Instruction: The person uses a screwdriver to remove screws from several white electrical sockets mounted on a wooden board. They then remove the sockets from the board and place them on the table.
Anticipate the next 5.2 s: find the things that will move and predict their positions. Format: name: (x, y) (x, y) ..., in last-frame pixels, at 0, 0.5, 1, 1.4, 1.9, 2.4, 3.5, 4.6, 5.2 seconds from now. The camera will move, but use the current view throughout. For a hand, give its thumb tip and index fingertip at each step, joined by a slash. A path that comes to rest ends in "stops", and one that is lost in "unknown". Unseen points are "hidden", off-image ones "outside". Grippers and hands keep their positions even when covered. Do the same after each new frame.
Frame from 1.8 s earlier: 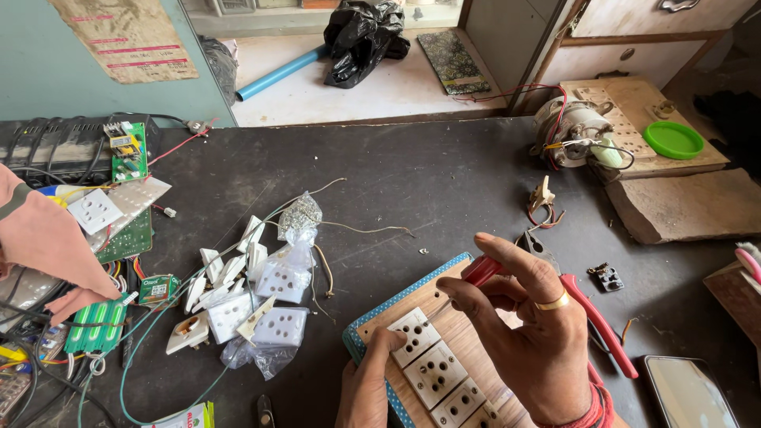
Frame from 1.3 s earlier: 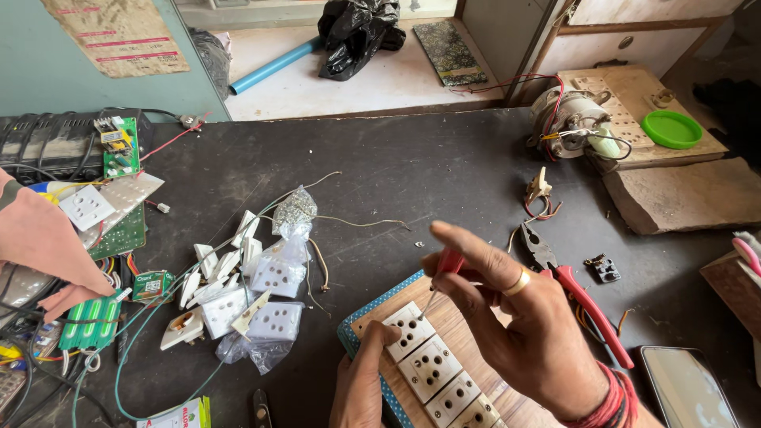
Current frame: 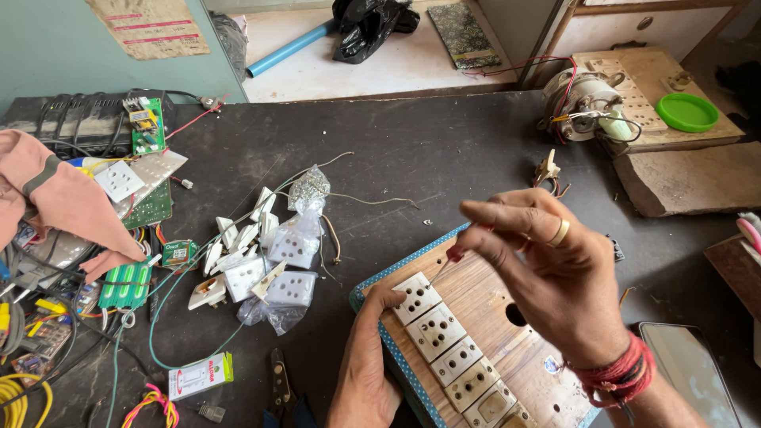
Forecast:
red-handled screwdriver: (455, 253) (453, 257) (444, 253) (451, 238) (460, 229) (467, 227) (508, 245) (453, 255) (434, 259)
white five-pin socket: (415, 297) (411, 295) (412, 284) (414, 284) (422, 283) (424, 285) (424, 285) (428, 288) (428, 291)
left hand: (394, 289)/(408, 298) (388, 290)/(413, 289) (397, 276)/(410, 270) (398, 277)/(411, 277) (403, 273)/(417, 276) (407, 272)/(418, 285) (392, 260)/(385, 248) (391, 259)/(425, 274) (393, 261)/(424, 275)
right hand: (479, 244)/(466, 204) (465, 237)/(456, 203) (462, 235)/(454, 206) (475, 224)/(466, 191) (486, 219)/(476, 188) (495, 218)/(485, 181) (518, 216)/(489, 189) (450, 257)/(477, 222) (444, 256)/(442, 213)

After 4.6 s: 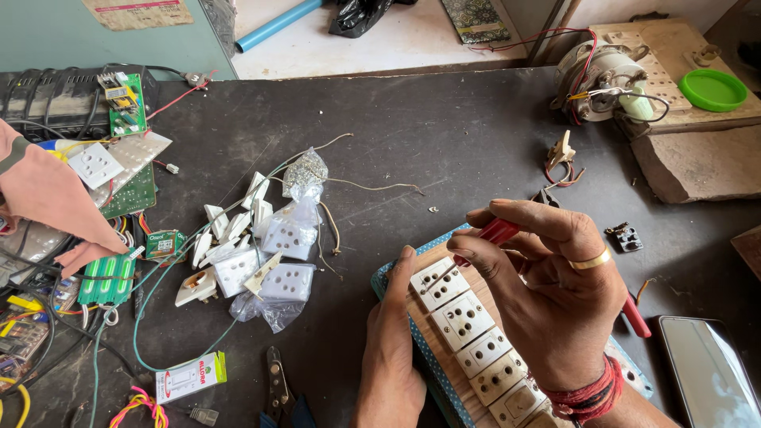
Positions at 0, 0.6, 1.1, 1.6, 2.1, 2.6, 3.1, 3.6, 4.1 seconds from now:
red-handled screwdriver: (473, 250) (452, 255) (458, 255) (457, 255) (462, 256) (465, 259) (466, 254) stops
left hand: (399, 252)/(435, 267) (401, 255)/(434, 268) (397, 257)/(435, 267) (402, 255)/(438, 264) (407, 254)/(435, 269) (410, 252)/(433, 266) (412, 254)/(434, 270) stops
right hand: (469, 252)/(503, 211) (464, 250)/(462, 201) (482, 245)/(474, 202) (489, 240)/(478, 201) (496, 236)/(486, 203) (493, 238)/(480, 200) (500, 232)/(485, 200) (495, 240)/(484, 195) (502, 231)/(487, 191)

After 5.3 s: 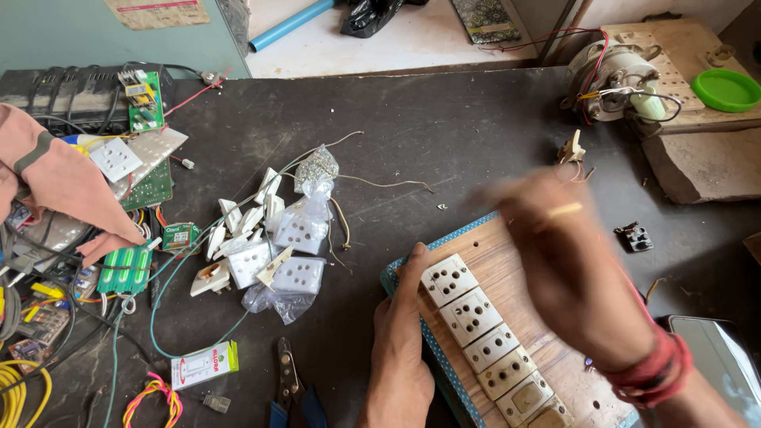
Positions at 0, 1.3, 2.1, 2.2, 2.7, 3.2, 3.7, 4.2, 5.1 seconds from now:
red-handled screwdriver: hidden (579, 223) hidden hidden hidden hidden hidden hidden (560, 224)
wooden switchboard with blue trim: (515, 335) (521, 323) stops
white five-pin socket: (448, 279) (449, 279) (444, 280) (444, 280) (444, 280) (443, 279) (444, 277) (444, 278) (484, 229)
left hand: (413, 254)/(441, 264) (415, 247)/(438, 264) (418, 250)/(430, 273) (418, 250)/(429, 274) (415, 248)/(429, 270) (413, 247)/(432, 261) stops
right hand: (488, 238)/(481, 208) (529, 228)/(520, 213) (474, 275)/(462, 261) (475, 276)/(460, 260) (481, 266)/(474, 250) (488, 265)/(483, 250) (588, 202)/(589, 195) (555, 228)/(547, 216) (526, 241)/(513, 220)

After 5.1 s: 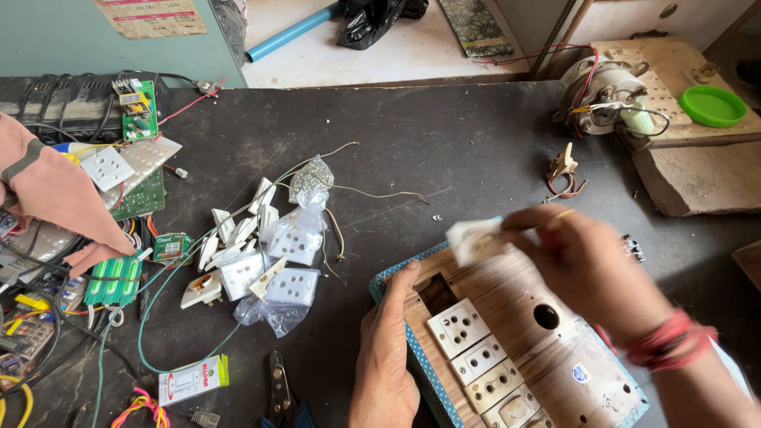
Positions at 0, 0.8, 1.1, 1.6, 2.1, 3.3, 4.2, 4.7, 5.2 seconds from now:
red-handled screwdriver: (549, 238) (562, 257) hidden hidden hidden (510, 259) (506, 272) stops
wooden switchboard with blue trim: (507, 336) (512, 333) (509, 332) (510, 331) (491, 337) (497, 332) stops
white five-pin socket: (476, 241) (541, 185) stops
left hand: (404, 262)/(424, 272) (361, 246)/(399, 261) (385, 249)/(414, 314) (347, 245)/(358, 231) (583, 231)/(590, 227) (418, 298)/(424, 300) (420, 294)/(418, 303) (420, 296)/(426, 305) (421, 297)/(429, 305)
right hand: (516, 255)/(504, 233) (521, 273)/(507, 248) (445, 390)/(450, 301) (433, 390)/(448, 303) (403, 397)/(425, 316) (504, 259)/(509, 218) (506, 278)/(505, 227) (511, 269)/(505, 208) (518, 264)/(511, 213)

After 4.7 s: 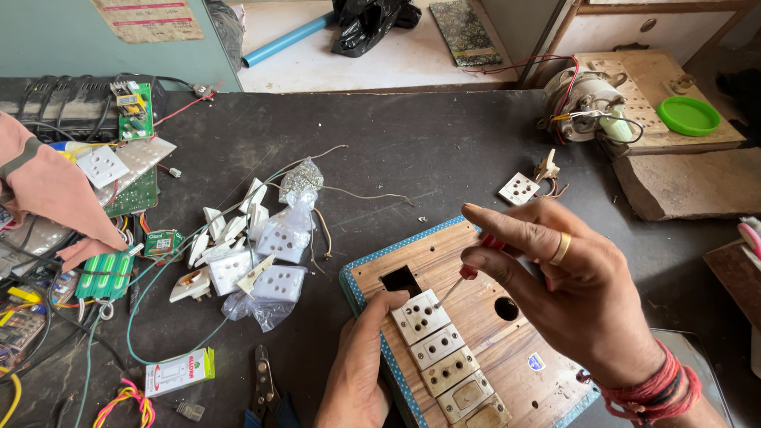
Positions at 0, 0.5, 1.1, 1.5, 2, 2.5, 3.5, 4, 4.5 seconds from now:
right hand: (476, 266)/(470, 208) (481, 260)/(474, 212) (489, 262)/(483, 217) (478, 264)/(473, 226) (479, 265)/(479, 227) (481, 270)/(473, 238) (495, 252)/(489, 221) (489, 264)/(482, 227) (504, 262)/(489, 217)

